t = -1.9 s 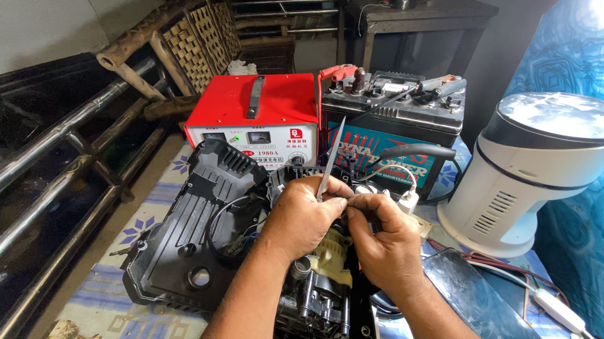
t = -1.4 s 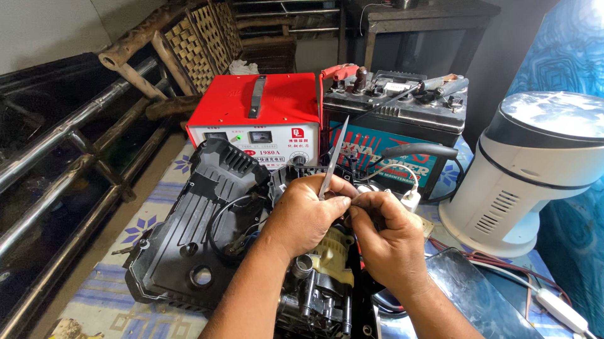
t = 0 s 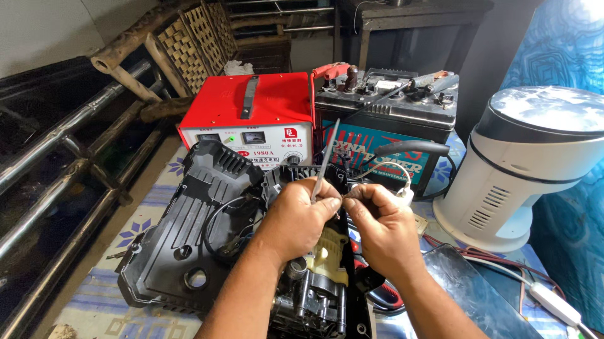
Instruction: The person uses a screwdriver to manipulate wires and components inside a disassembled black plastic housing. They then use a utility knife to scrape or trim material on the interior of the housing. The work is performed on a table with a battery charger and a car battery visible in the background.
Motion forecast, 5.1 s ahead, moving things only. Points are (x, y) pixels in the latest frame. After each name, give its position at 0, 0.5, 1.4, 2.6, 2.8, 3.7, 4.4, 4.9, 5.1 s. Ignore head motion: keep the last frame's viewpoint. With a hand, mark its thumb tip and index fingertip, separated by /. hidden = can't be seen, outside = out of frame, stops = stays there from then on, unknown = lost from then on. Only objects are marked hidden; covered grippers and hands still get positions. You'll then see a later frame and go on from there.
thin metal knife blade: (325, 163) (328, 164) (316, 161) (311, 157) (315, 158) (320, 159) (321, 160) (314, 158) (312, 158)
left hand: (336, 201)/(336, 205) (340, 209)/(341, 212) (338, 205)/(336, 205) (332, 200)/(335, 189) (333, 200)/(335, 188) (337, 197)/(339, 196) (336, 202)/(335, 206) stops

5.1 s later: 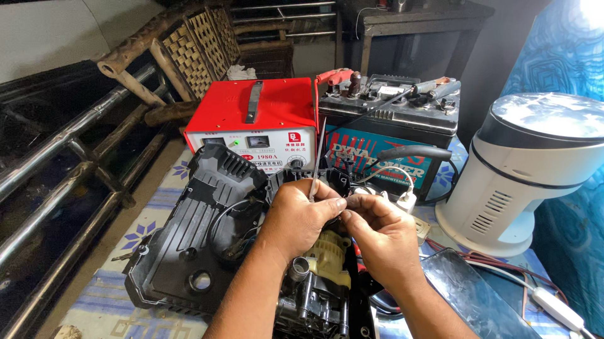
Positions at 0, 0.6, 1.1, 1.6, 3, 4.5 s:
thin metal knife blade: (317, 162) (328, 167) (325, 163) (323, 164) (320, 164) (328, 168)
left hand: (341, 201)/(338, 206) (336, 204)/(347, 207) (338, 204)/(339, 203) (342, 200)/(344, 193) (337, 203)/(343, 203) (333, 209)/(340, 203)
right hand: (346, 213)/(345, 204) (346, 212)/(343, 203) (348, 214)/(344, 206) (349, 211)/(347, 204) (354, 206)/(360, 196) (347, 214)/(345, 197)

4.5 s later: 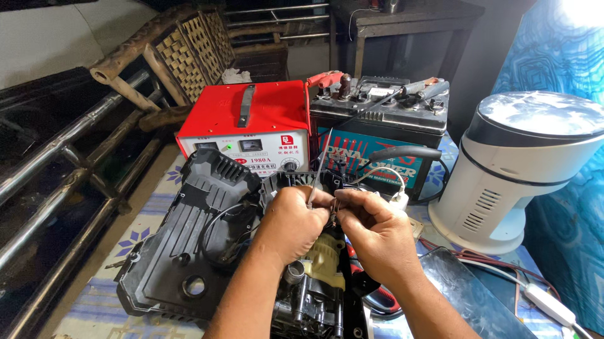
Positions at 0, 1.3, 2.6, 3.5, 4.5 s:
thin metal knife blade: (320, 169) (301, 163) (329, 177) (336, 183) (341, 183)
bunch of thin wires with stripped ends: (334, 206) (330, 201) (338, 207) (340, 217) (347, 222)
left hand: (325, 210)/(333, 204) (318, 195)/(321, 192) (343, 220)/(333, 218) (342, 230)/(338, 224) (347, 233)/(337, 225)
right hand: (340, 215)/(338, 198) (341, 212)/(334, 206) (342, 211)/(341, 212) (343, 216)/(344, 214) (359, 200)/(359, 229)

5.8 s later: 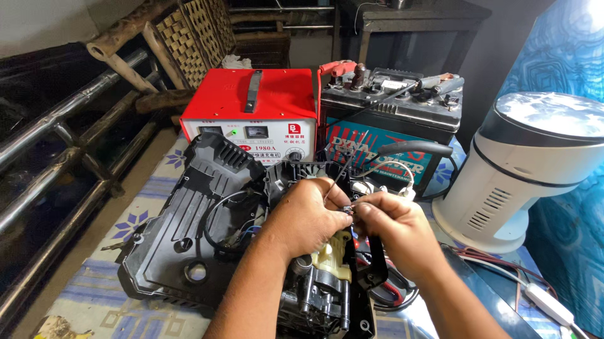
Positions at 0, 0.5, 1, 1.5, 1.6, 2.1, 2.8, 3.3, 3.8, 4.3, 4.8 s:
left hand: (351, 218)/(346, 208) (349, 219)/(347, 210) (347, 217)/(347, 214) (342, 215)/(343, 212) (340, 212)/(343, 208) stops
right hand: (362, 207)/(352, 210) (370, 202)/(365, 218) (361, 211)/(360, 218) (358, 212)/(347, 214) (366, 210)/(352, 216) (366, 203)/(360, 220) (354, 208)/(351, 213) (366, 204)/(360, 211) (361, 201)/(352, 209) (363, 203)/(360, 208) (362, 199)/(353, 206)

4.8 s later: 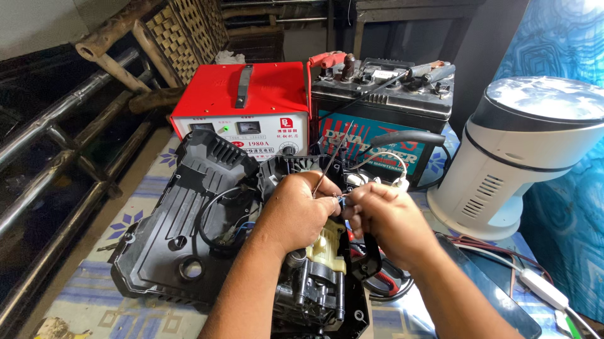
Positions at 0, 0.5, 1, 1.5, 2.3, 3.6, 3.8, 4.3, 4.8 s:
right hand: (358, 193)/(349, 200) (355, 196)/(351, 200) (361, 193)/(355, 202) (362, 193)/(357, 209) (371, 175)/(361, 198) (356, 197)/(349, 197) (353, 199)/(356, 195) (359, 193)/(354, 201) (349, 197)/(346, 199)

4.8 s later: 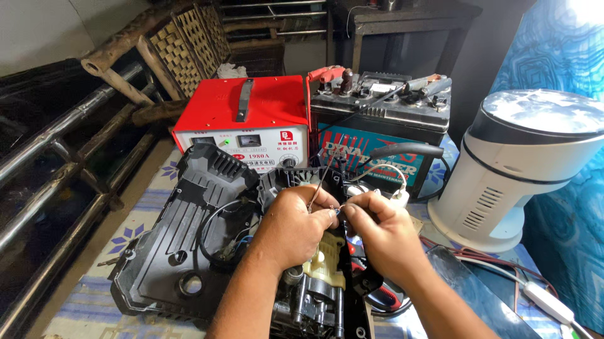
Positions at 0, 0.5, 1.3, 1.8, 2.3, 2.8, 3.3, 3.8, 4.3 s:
right hand: (347, 209)/(344, 211) (360, 203)/(355, 216) (357, 193)/(358, 209) (349, 206)/(347, 212) (357, 202)/(354, 209) (363, 201)/(353, 216) (348, 220)/(347, 216) (356, 207)/(349, 209) (353, 212)/(348, 213)

